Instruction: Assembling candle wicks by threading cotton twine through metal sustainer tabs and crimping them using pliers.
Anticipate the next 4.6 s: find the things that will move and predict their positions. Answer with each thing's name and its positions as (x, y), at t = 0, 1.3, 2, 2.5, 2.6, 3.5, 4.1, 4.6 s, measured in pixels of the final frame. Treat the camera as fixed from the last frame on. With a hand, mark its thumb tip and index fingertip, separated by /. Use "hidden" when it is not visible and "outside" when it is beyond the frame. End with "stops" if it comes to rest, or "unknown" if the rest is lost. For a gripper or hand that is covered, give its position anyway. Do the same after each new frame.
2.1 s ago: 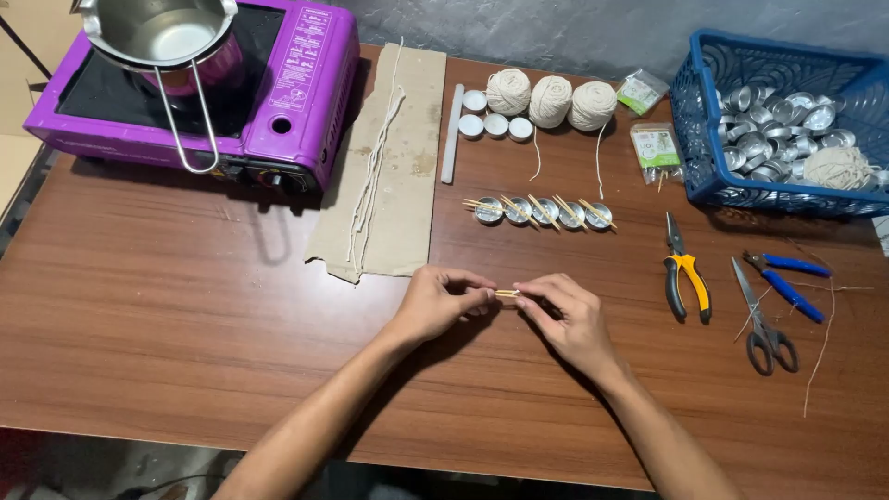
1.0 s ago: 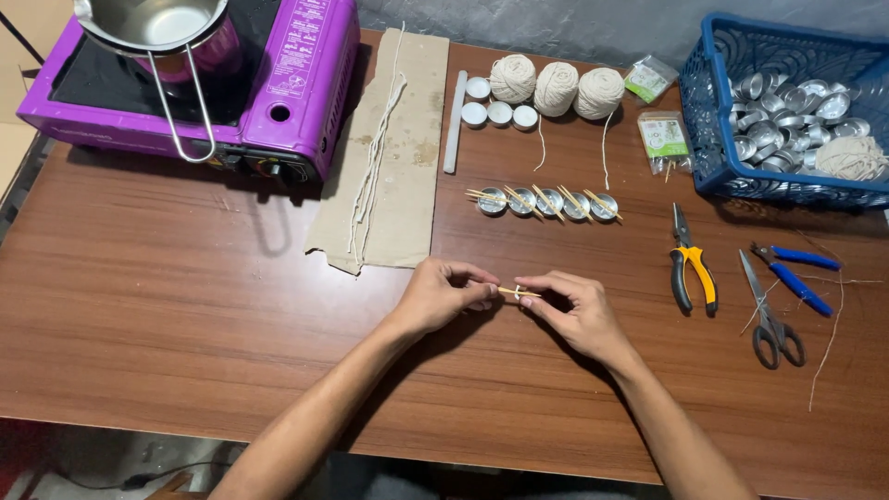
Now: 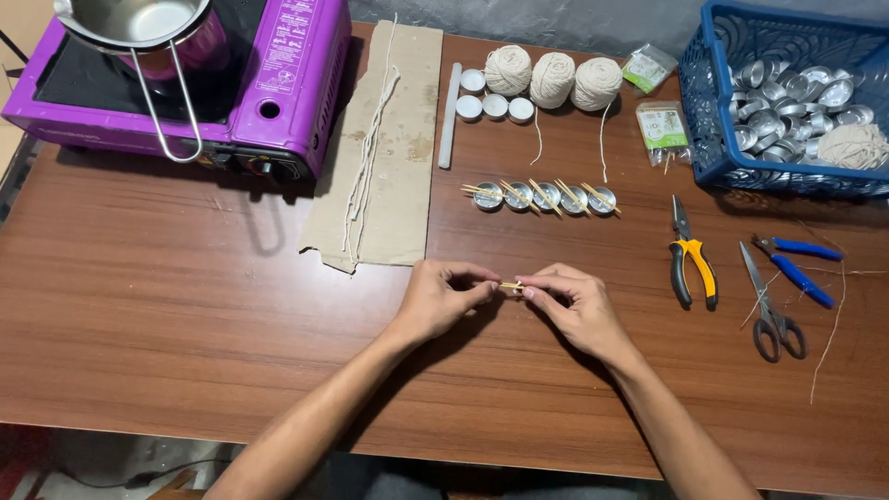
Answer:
left hand: (493, 289)/(498, 280) (498, 291)/(502, 278) (508, 301)/(517, 289) stops

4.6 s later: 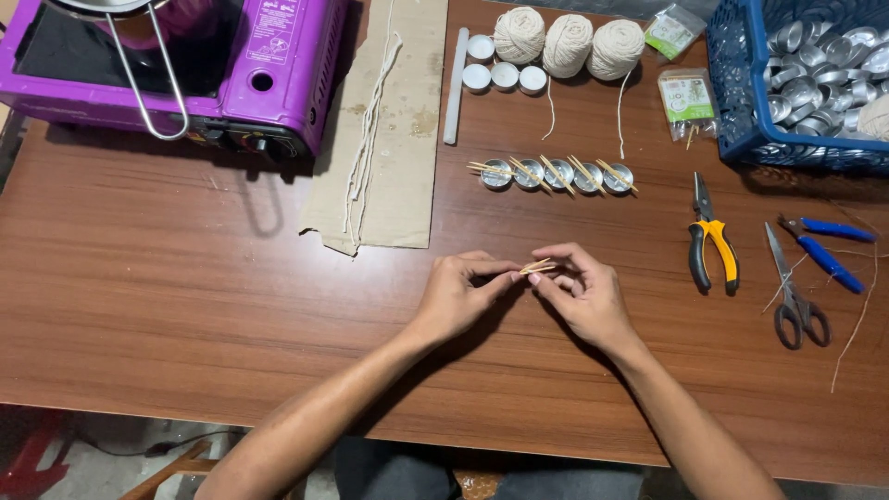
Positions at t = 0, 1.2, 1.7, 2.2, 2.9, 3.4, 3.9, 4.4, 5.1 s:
left hand: (516, 277)/(524, 266) (510, 285)/(524, 276) (515, 282)/(525, 273) (521, 281)/(529, 272) (517, 281)/(525, 272) (516, 287)/(525, 275) (513, 283)/(499, 274) (512, 282)/(494, 278) (515, 282)/(487, 291)
right hand: (531, 280)/(532, 252) (530, 280)/(524, 277) (530, 280)/(522, 267) (529, 278)/(521, 268) (530, 279)/(524, 271) (532, 281)/(524, 274) (533, 280)/(531, 274) (530, 280)/(528, 274) (532, 282)/(524, 277)

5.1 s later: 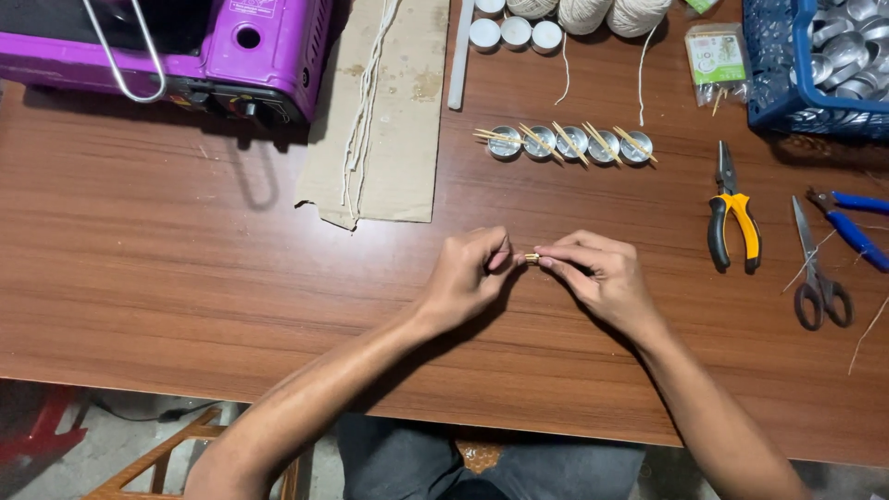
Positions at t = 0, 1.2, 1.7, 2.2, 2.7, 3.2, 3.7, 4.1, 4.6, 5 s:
left hand: (522, 259)/(492, 269) (517, 262)/(522, 256) (520, 262)/(521, 263) (520, 264)/(521, 263) (518, 265)/(523, 265) (523, 264)/(523, 269) (520, 260)/(524, 263) stops
right hand: (541, 259)/(532, 254) (540, 255)/(535, 251) (538, 257)/(534, 255) (540, 256)/(532, 251) (538, 253)/(533, 249) (538, 257)/(531, 256) (537, 253)/(532, 252) (757, 238)/(754, 231) (772, 276)/(787, 271) (807, 287)/(815, 279)

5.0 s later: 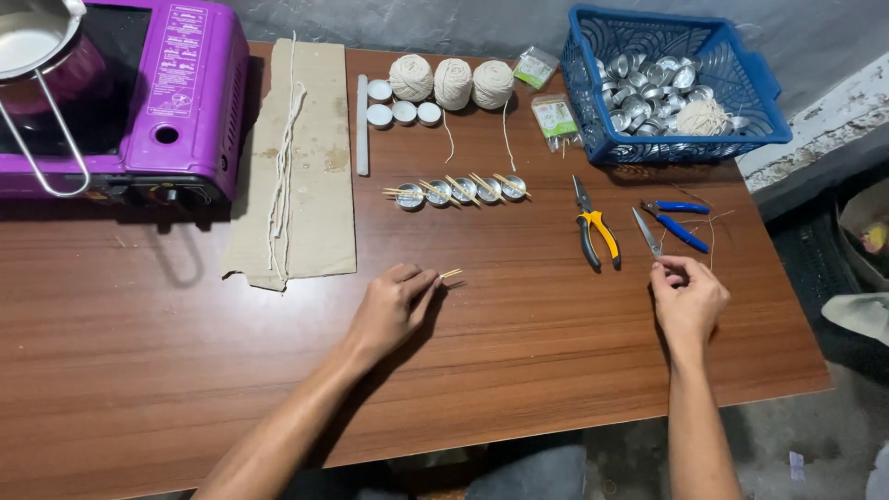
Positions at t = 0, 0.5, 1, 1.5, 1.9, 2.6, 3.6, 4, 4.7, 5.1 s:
short thin copper wire: hidden (710, 230) (714, 225) (581, 262) (545, 252) hidden hidden hidden (553, 285) (548, 274)
right hand: (658, 270)/(660, 263) (691, 228)/(711, 233) (718, 217)/(723, 221) (586, 226)/(572, 218) (557, 223)/(545, 225) (559, 221)/(545, 216) (545, 247)/(549, 237) (540, 243)/(533, 233) (546, 237)/(542, 233) (549, 236)/(545, 230)

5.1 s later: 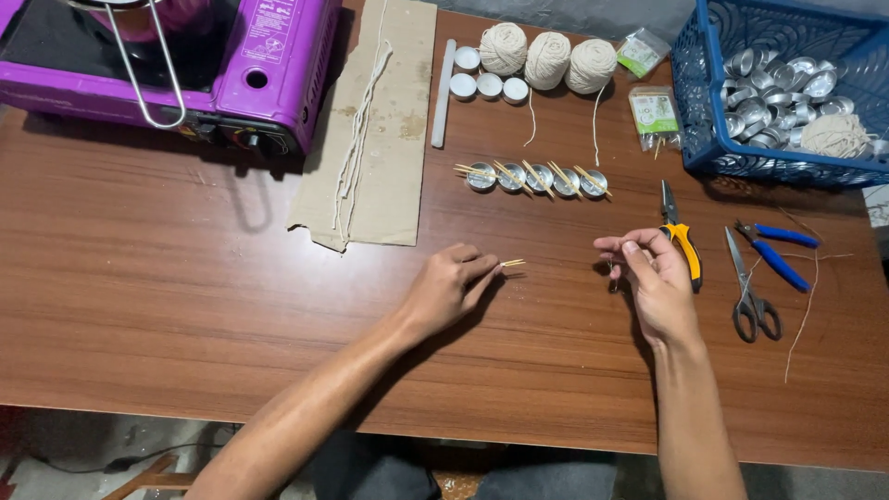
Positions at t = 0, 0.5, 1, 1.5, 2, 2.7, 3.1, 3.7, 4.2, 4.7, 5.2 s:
pair of toothpicks clamping a short wick: (507, 262) (506, 263) (507, 264) (508, 264) (509, 263) (518, 272) (520, 279) stops
short thin copper wire: (618, 285) (615, 264) (613, 241) hidden hidden (530, 308) (535, 317) (545, 331) stops
left hand: (495, 273)/(497, 276) (495, 272)/(497, 273) (496, 272)/(499, 274) (497, 272)/(500, 274) (496, 272)/(500, 272) (504, 284)/(508, 280) (508, 292)/(515, 285) (507, 291)/(515, 283) (509, 286)/(521, 281) (506, 293)/(512, 292) (506, 291)/(511, 289)
right hand: (628, 243)/(624, 237) (640, 249)/(637, 247) (629, 246)/(623, 245) (639, 245)/(639, 239) (611, 252)/(610, 246) (529, 279)/(529, 270) (522, 282)/(516, 269) (526, 284)/(518, 280) (528, 292)/(517, 275) (531, 291)/(525, 262) (527, 293)/(520, 272)

